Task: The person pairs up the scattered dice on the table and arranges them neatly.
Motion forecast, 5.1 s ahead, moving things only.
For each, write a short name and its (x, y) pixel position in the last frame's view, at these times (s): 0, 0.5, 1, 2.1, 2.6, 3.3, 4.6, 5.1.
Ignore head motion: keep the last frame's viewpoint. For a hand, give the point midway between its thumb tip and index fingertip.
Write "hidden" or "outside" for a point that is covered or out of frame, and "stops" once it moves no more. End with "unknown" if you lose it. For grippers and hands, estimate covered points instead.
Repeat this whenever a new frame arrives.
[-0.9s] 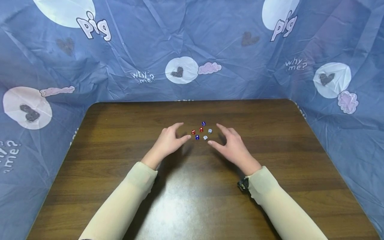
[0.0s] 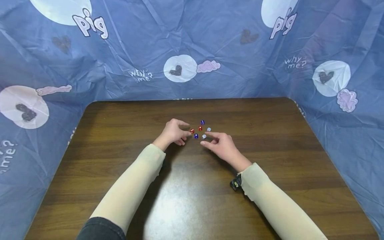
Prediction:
red die: (193, 131) (193, 131) (193, 131) (189, 138) (192, 150) (193, 153) stops
left hand: (189, 129) (192, 130) (192, 131) (189, 140) (191, 151) (192, 153) stops
right hand: (201, 136) (201, 139) (201, 143) (200, 145) (199, 146) (195, 152) (191, 152) (191, 152)

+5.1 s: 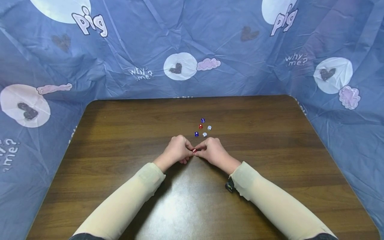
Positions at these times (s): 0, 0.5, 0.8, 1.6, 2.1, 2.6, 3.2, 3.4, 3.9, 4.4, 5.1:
red die: (200, 126) (200, 126) (200, 126) (200, 126) (201, 126) (202, 126) (205, 135) (202, 143) (199, 151) stops
right hand: (192, 150) (202, 130) (203, 125) (198, 126) (198, 127) (199, 127) (202, 136) (199, 143) (197, 150) stops

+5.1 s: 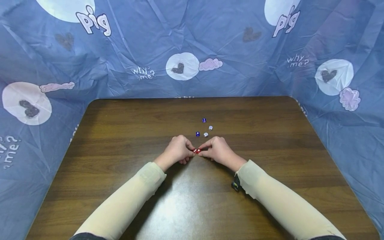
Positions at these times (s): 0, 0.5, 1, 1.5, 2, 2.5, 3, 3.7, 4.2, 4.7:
blue die: (198, 135) (198, 135) (198, 135) (198, 135) (198, 135) (198, 135) (198, 135) (194, 144) stops
left hand: (193, 152) (193, 152) (189, 147) (193, 133) (196, 135) (196, 135) (196, 135) (193, 144) stops

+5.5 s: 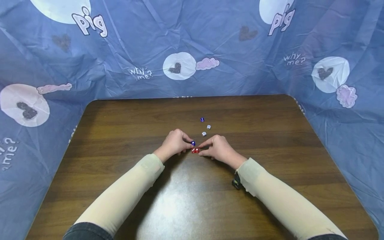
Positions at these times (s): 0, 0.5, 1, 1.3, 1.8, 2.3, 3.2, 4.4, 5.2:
blue die: (202, 119) (202, 119) (202, 119) (202, 119) (202, 119) (202, 120) (203, 119) (204, 140) (199, 144)
right hand: (197, 149) (208, 126) (205, 116) (203, 118) (200, 120) (199, 120) (201, 120) (202, 139) (196, 143)

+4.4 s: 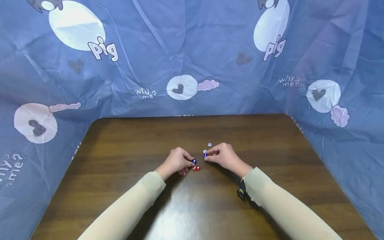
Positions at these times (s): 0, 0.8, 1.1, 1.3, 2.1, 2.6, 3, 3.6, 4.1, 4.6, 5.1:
blue die: (205, 155) (200, 159) (201, 159) (200, 160) stops
left hand: (193, 161) (193, 161) (193, 161) (193, 161) (193, 161) (193, 161) (190, 157) (198, 148) (201, 149) stops
right hand: (203, 154) (198, 158) stops

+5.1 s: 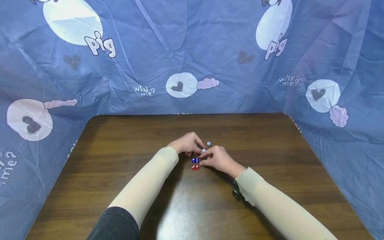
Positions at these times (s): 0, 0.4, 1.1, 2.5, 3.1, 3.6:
white die: (203, 150) (200, 148) (192, 151) stops
white die: (208, 143) (208, 143) (208, 143) (208, 143) (201, 149) (196, 152)
left hand: (201, 150) (198, 148) (190, 152) stops
right hand: (197, 159) (196, 158) (196, 158) (206, 143) (198, 149) (193, 152)

